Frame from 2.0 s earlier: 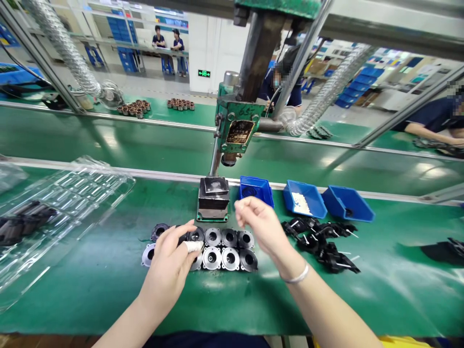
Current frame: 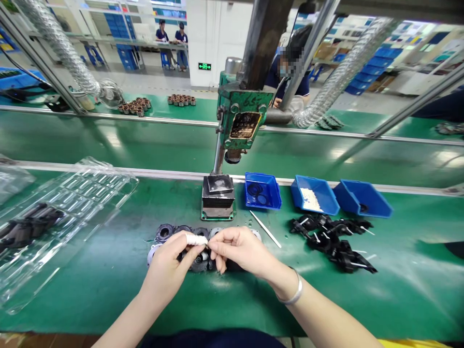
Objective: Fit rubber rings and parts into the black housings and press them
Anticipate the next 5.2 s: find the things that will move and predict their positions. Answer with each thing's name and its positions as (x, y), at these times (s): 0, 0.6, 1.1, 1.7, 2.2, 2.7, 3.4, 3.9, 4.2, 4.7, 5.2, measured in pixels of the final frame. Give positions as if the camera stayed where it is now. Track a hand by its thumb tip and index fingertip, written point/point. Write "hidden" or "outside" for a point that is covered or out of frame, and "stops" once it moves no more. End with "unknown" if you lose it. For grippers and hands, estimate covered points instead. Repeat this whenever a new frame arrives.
left hand: (200, 245)/(203, 246) (201, 245)/(203, 243) (199, 246)/(201, 245) (196, 256)/(200, 252) (198, 236)/(196, 231) (199, 240)/(198, 234) (198, 249)/(198, 246) (199, 239)/(198, 234) (199, 241)/(198, 235) (198, 233)/(194, 228) (199, 253)/(203, 248)
right hand: (208, 244)/(211, 257) (207, 241)/(211, 254) (205, 241)/(210, 254) (224, 221)/(223, 230) (220, 226)/(216, 235) (201, 236)/(208, 248) (205, 240)/(204, 247) (209, 233)/(211, 247) (202, 236)/(206, 249) (205, 232)/(204, 240) (217, 224)/(216, 230)

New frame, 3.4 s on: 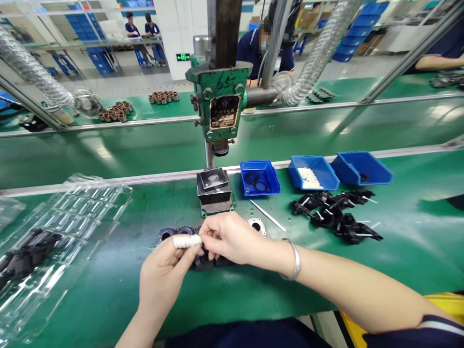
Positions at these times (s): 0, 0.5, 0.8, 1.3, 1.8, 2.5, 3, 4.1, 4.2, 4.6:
left hand: (199, 249)/(199, 246) (199, 240)/(198, 234) (199, 241)/(198, 235) (196, 234)/(192, 229) (200, 254)/(203, 248) (199, 234)/(196, 230) (197, 233)/(194, 229) (188, 226)/(184, 218) (185, 231)/(178, 214) (193, 258)/(200, 243)
right hand: (206, 239)/(205, 246) (204, 234)/(211, 246) (199, 237)/(207, 249) (204, 231)/(203, 240) (216, 220)/(215, 227) (205, 233)/(203, 243) (204, 231)/(202, 242) (192, 228)/(198, 232) (200, 229)/(205, 235) (203, 226)/(207, 229)

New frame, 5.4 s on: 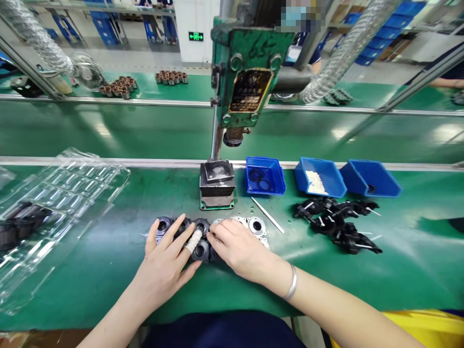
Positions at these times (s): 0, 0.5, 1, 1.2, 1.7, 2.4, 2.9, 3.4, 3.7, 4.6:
metal tweezers: (268, 215) (264, 212) (297, 207) (290, 198) (288, 195) (286, 191) (283, 190) (283, 189) (255, 233) (258, 227)
left hand: (200, 259)/(202, 237) (200, 259)/(203, 236) (212, 267)/(208, 238) (214, 270)/(208, 236) (213, 267)/(207, 235) (221, 271)/(209, 228) (222, 269)/(210, 227) (223, 268)/(210, 222) (230, 278)/(218, 224) (227, 282)/(220, 236)
right hand: (213, 245)/(205, 241) (285, 220)/(264, 216) (297, 210)/(288, 203) (289, 199)/(281, 195) (283, 195)/(277, 193) (284, 190)/(278, 190) (282, 189)/(275, 190) (285, 191)/(278, 189) (260, 235)/(249, 236) (258, 230)/(247, 230)

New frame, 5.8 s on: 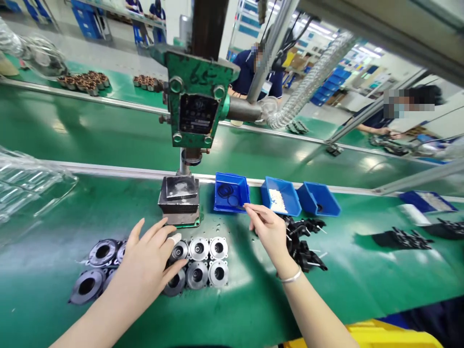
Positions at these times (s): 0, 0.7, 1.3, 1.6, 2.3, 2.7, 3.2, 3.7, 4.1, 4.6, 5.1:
metal tweezers: (250, 211) (248, 213) (227, 257) (236, 253) (245, 213) (241, 200) (239, 198) (241, 197) (253, 211) (248, 256) (250, 248)
left hand: (182, 252)/(179, 240) (182, 260)/(182, 230) (197, 294)/(199, 253) (197, 297)/(201, 253) (201, 261)/(201, 244) (204, 248)/(201, 238) (201, 252)/(202, 239) (199, 251)/(202, 237) (200, 257)/(201, 231) (217, 286)/(215, 255) (220, 294)/(221, 257)
right hand: (251, 209)/(246, 207) (253, 215)/(248, 215) (235, 257)/(226, 259) (232, 252)/(224, 251) (252, 220)/(246, 216) (239, 201)/(234, 200) (238, 199)/(234, 199) (238, 197)/(234, 198) (257, 209)/(251, 213) (256, 255)/(251, 258) (252, 254)/(247, 251)

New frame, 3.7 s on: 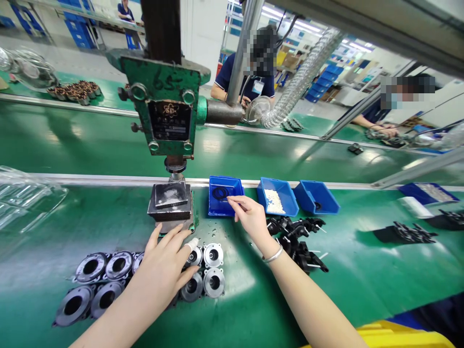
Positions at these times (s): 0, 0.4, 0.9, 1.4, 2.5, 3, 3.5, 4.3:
metal tweezers: (235, 201) (246, 215) (241, 264) (242, 256) (232, 203) (235, 200) (192, 260) (81, 300)
left hand: (192, 259)/(195, 244) (193, 267)/(193, 239) (210, 297)/(209, 264) (214, 306)/(215, 265) (228, 309)/(221, 267) (226, 314)/(222, 271) (92, 305)/(63, 268) (51, 312)/(54, 300)
right hand: (231, 201)/(228, 202) (249, 213)/(245, 218) (249, 263)/(244, 266) (245, 261)/(238, 259) (229, 204)/(225, 204) (231, 197)/(228, 201) (192, 256)/(189, 254) (90, 300)/(53, 311)

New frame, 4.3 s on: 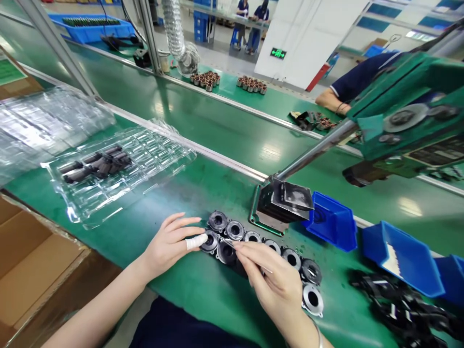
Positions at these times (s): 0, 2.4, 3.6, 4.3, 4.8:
metal tweezers: (245, 255) (386, 247) (266, 269) (308, 294) (350, 244)
left hand: (195, 242)/(207, 238) (215, 260)/(221, 242) (213, 252)/(225, 251) (207, 253)/(223, 254) unknown
right hand: (244, 257)/(234, 252) (403, 255)/(386, 250) (269, 276)/(260, 270) (314, 295)/(305, 289) (353, 244)/(341, 240)

